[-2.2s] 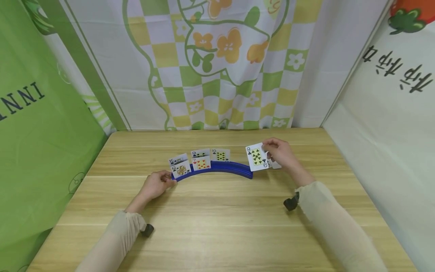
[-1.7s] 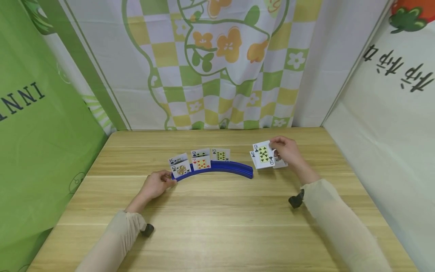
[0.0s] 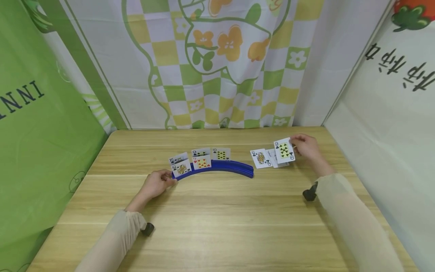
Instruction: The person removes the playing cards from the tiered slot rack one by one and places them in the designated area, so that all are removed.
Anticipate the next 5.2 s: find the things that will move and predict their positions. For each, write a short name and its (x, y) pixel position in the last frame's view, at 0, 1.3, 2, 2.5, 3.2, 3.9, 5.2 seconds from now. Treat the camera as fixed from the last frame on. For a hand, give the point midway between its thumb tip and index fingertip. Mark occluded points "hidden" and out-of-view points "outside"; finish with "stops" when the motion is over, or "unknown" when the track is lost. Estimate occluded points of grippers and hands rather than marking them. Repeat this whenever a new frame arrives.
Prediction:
nine of clubs playing card: (284, 150) (293, 154) stops
right hand: (292, 140) (301, 144) (302, 148) (303, 148) (299, 147) (292, 145) (275, 144)

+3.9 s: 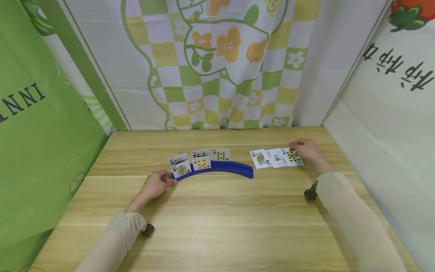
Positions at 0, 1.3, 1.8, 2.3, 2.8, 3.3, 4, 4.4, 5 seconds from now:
right hand: (291, 145) (275, 144) (265, 147) (257, 148) (251, 150) (246, 151) (239, 152) (236, 152) (233, 151)

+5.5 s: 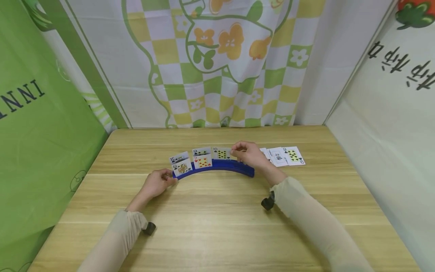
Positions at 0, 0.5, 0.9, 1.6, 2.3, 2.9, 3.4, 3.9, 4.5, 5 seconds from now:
ten of spades playing card: (222, 154) (224, 151) (228, 155) (235, 157) (242, 159) (248, 160) (253, 162) (258, 165) (265, 166) (268, 169)
right hand: (233, 151) (235, 148) (236, 146) (242, 146) (249, 148) (256, 150) (261, 152) (266, 154) (273, 156) (275, 160)

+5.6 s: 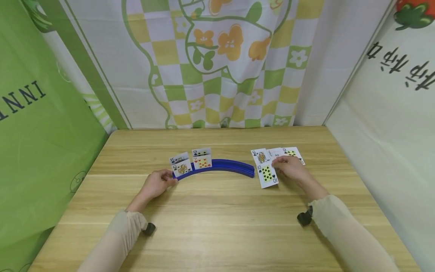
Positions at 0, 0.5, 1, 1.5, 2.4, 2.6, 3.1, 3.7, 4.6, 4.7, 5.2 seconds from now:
right hand: (275, 164) (276, 168) (278, 168) (277, 167) (269, 162) (267, 161) (261, 159) (252, 159) (241, 157) (240, 157) (232, 157)

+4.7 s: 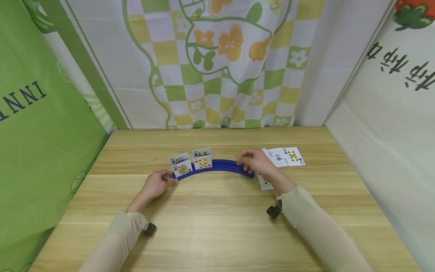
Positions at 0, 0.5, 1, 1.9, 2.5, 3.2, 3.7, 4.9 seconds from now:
seven of hearts playing card: (203, 164) (203, 164) (203, 164) (203, 164) (203, 164) (203, 164) (204, 162) (218, 167)
right hand: (240, 157) (233, 158) (227, 158) (219, 158) (215, 157) (213, 160) (215, 157) (225, 156)

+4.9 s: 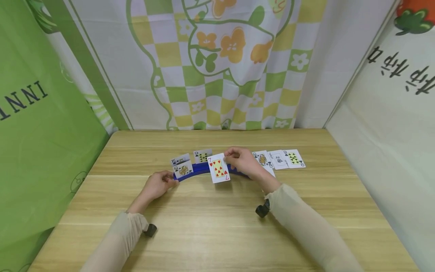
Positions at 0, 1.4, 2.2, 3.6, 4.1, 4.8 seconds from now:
seven of hearts playing card: (219, 168) (239, 164) (247, 161) (267, 162) (273, 165) (281, 168)
right hand: (226, 157) (249, 153) (256, 151) (276, 152) (282, 154) (290, 157)

